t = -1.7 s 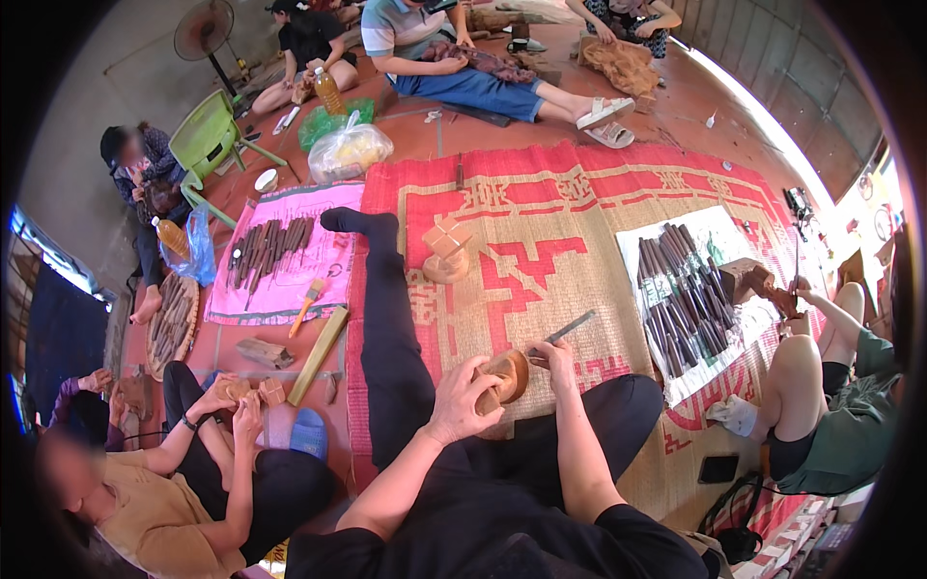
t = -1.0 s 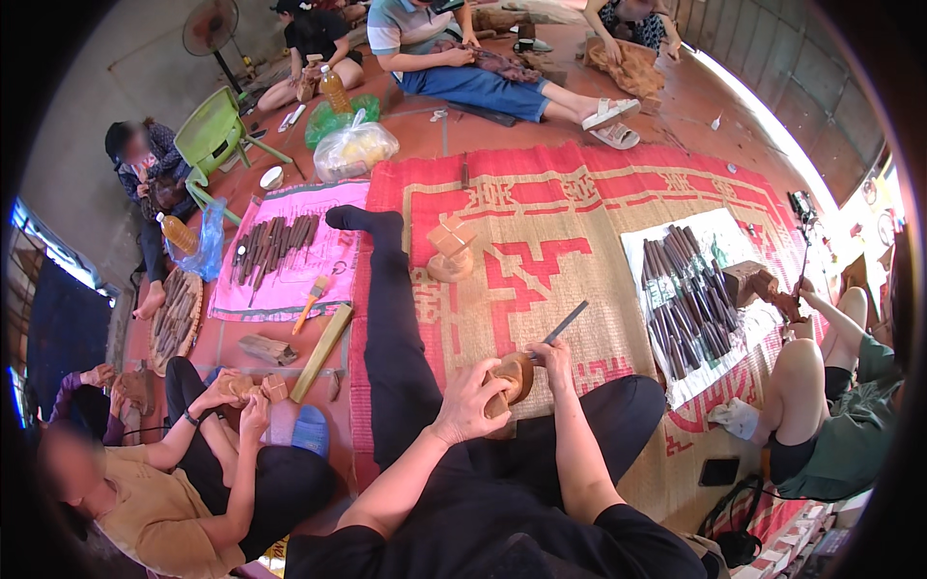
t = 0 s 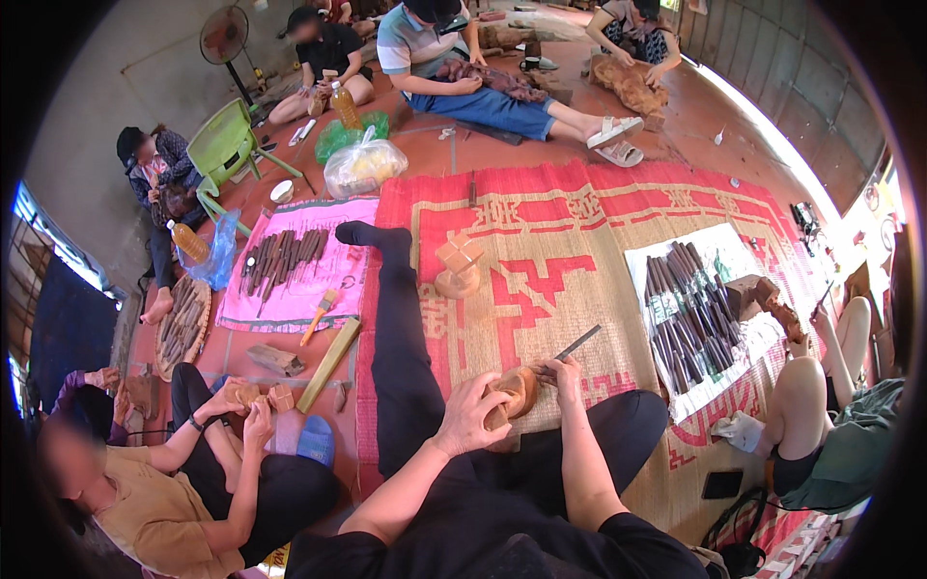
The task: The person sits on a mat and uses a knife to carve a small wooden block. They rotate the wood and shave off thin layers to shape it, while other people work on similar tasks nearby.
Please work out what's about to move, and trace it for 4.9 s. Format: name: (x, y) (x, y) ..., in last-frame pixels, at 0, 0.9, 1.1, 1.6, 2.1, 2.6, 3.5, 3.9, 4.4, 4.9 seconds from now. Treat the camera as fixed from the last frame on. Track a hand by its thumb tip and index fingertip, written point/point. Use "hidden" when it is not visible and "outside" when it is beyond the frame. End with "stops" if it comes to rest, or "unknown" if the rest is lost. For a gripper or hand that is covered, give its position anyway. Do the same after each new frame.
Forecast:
right hand: (546, 359)/(546, 360) (547, 359)/(546, 360) (538, 360)/(537, 359) (543, 357)/(542, 358) (532, 363)/(532, 362) stops

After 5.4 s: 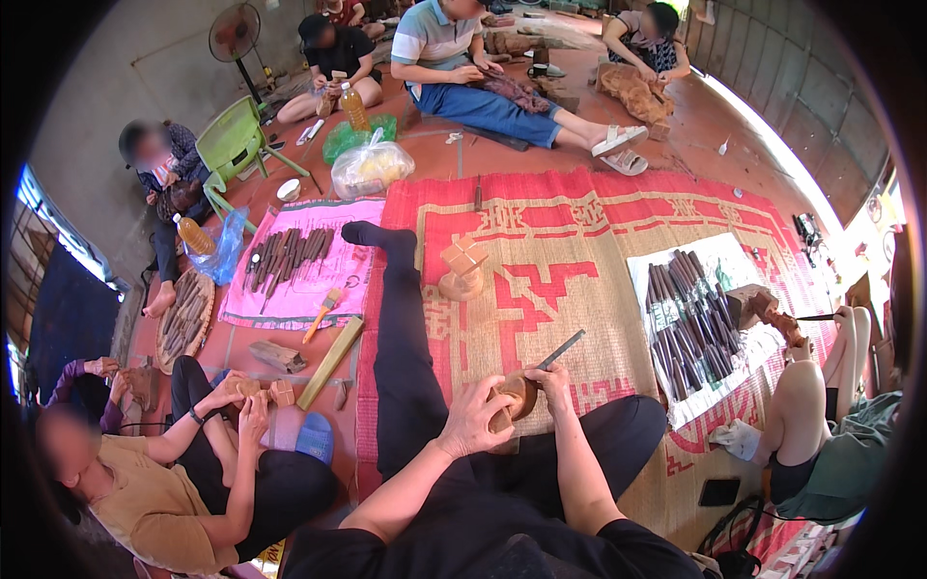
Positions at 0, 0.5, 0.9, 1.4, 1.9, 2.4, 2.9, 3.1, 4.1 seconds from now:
flat steel carving knife: (556, 353) (556, 351) (557, 353) (557, 353) (557, 352) (574, 355) (558, 354) (559, 355) (578, 354)
right hand: (529, 372)/(529, 368) (530, 373)/(529, 369) (530, 373)/(529, 370) (530, 373)/(529, 370) (532, 373)/(530, 369) (544, 366)/(546, 365) (530, 369)/(531, 366) (529, 370)/(530, 366) (550, 364)/(551, 362)

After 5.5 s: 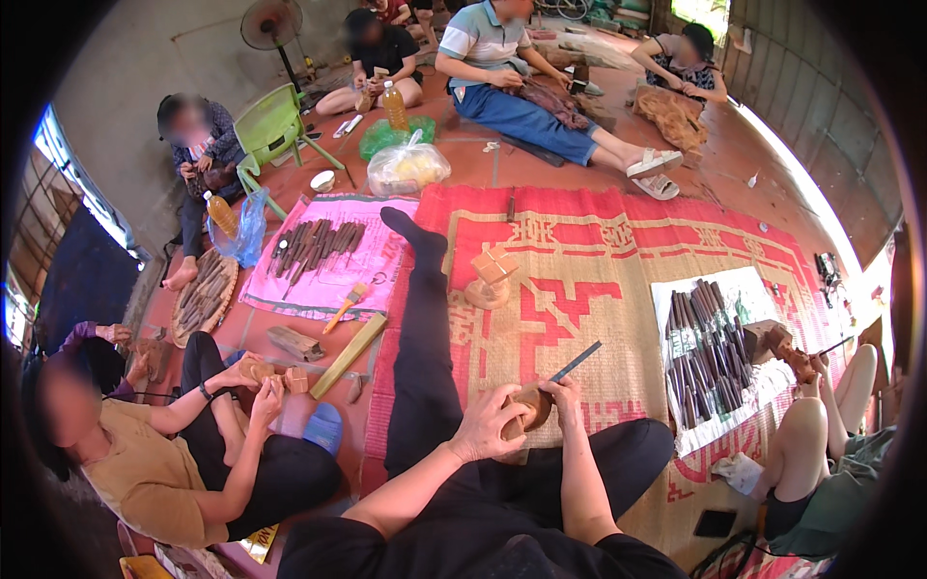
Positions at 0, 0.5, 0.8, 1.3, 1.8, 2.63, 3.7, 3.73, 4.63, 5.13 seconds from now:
flat steel carving knife: (571, 366) (575, 364) (593, 367) (594, 367) (582, 365) (587, 368) (572, 364) stops
right hand: (543, 384)/(542, 381) (550, 379)/(550, 377) (562, 378)/(564, 378) (563, 377)/(561, 376) (554, 379)/(555, 378) stops

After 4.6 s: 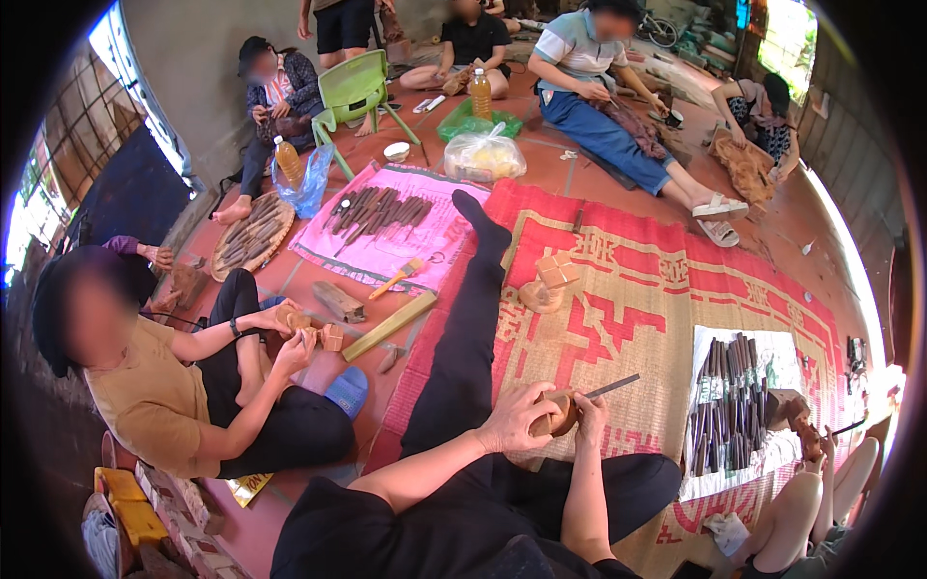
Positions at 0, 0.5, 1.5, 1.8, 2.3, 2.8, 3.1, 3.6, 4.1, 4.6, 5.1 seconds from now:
left hand: (547, 436)/(556, 412) (547, 435)/(555, 411) (553, 429)/(559, 404) (552, 429)/(558, 403) (551, 432)/(558, 407) (553, 435)/(561, 410) (553, 435)/(562, 410) (554, 443)/(565, 421) (555, 448)/(566, 428) stops

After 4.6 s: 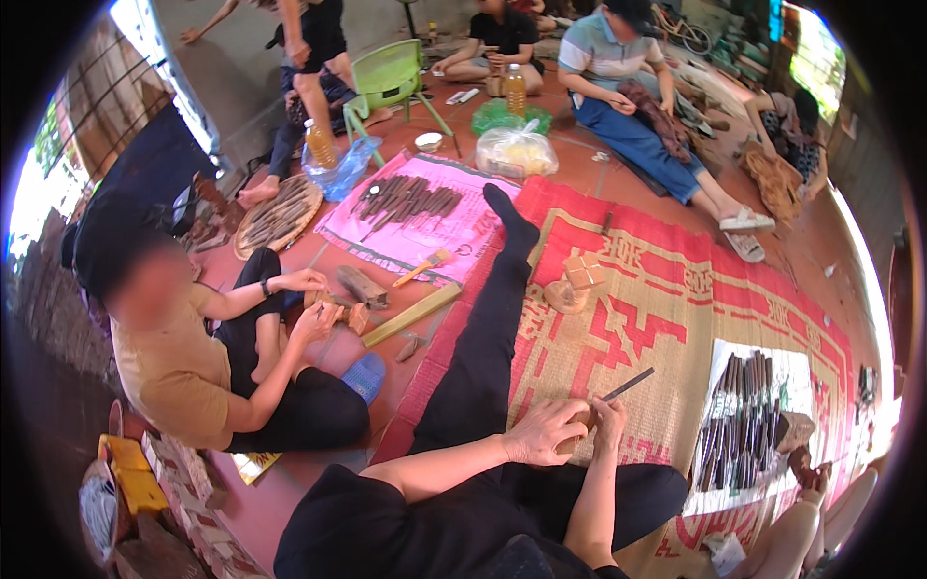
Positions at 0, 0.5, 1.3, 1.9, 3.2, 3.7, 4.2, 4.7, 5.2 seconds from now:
flat steel carving knife: (621, 389) (624, 390) (625, 393) (629, 393) (635, 406) stops

